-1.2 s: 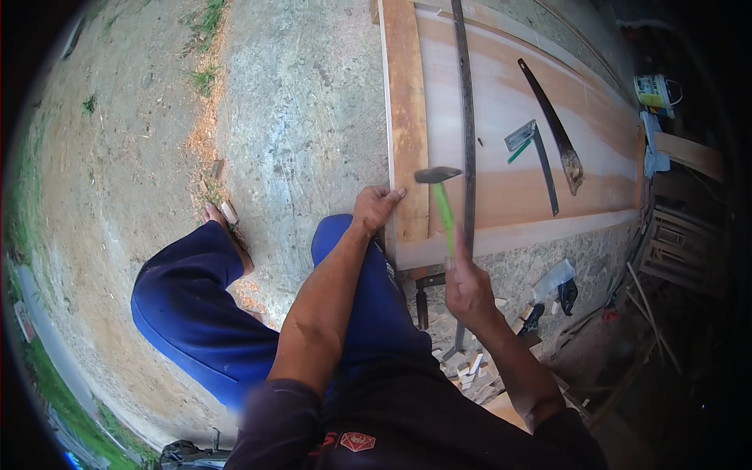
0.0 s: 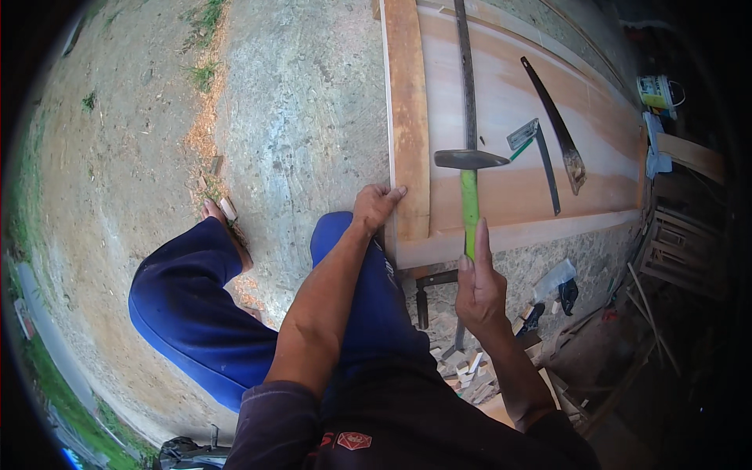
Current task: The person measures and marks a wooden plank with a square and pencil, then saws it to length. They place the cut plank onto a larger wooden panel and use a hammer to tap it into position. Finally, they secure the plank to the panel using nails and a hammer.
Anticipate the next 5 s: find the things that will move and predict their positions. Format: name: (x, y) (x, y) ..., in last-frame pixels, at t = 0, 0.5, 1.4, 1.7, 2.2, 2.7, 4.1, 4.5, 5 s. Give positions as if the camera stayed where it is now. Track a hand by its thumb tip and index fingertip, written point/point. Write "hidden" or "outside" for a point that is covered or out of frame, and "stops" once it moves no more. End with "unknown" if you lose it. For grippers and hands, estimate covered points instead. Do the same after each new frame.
hammer with green handle: (469, 195) (422, 249) (422, 85) (406, 83) (410, 93) (411, 90) (405, 89) (398, 103) (410, 72)
left hand: (402, 190)/(397, 202) (407, 186)/(399, 198) (224, 92)/(233, 87) (91, 162)/(102, 156) outside outside outside (411, 33)/(405, 35) (408, 30)/(401, 33)
right hand: (449, 272)/(467, 226) (441, 299)/(442, 262) (465, 123)/(454, 104) (427, 115)/(425, 113) (418, 124)/(422, 122) (412, 105)/(409, 117) (366, 70)/(387, 96) (349, 84)/(379, 107) (380, 52)/(396, 73)

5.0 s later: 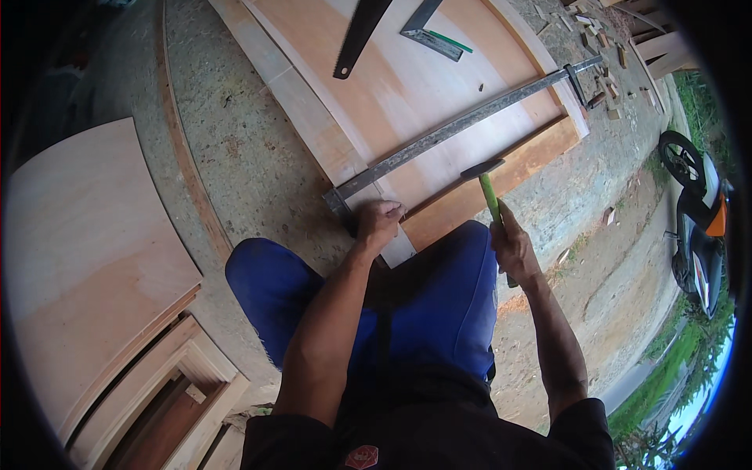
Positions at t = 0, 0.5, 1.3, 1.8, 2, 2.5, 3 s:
hammer with green handle: (489, 192) (431, 192) (440, 167) (446, 183) (436, 198) (465, 171) (456, 182)
left hand: (405, 208)/(405, 210) (407, 208)/(408, 212) (411, 210)/(408, 211) (410, 228)/(408, 210) stops
right hand: (495, 226)/(497, 202) (458, 215)/(445, 186) (462, 204)/(449, 177) (469, 209)/(458, 186) (466, 211)/(457, 185) (469, 212)/(465, 183) (468, 217)/(462, 188)

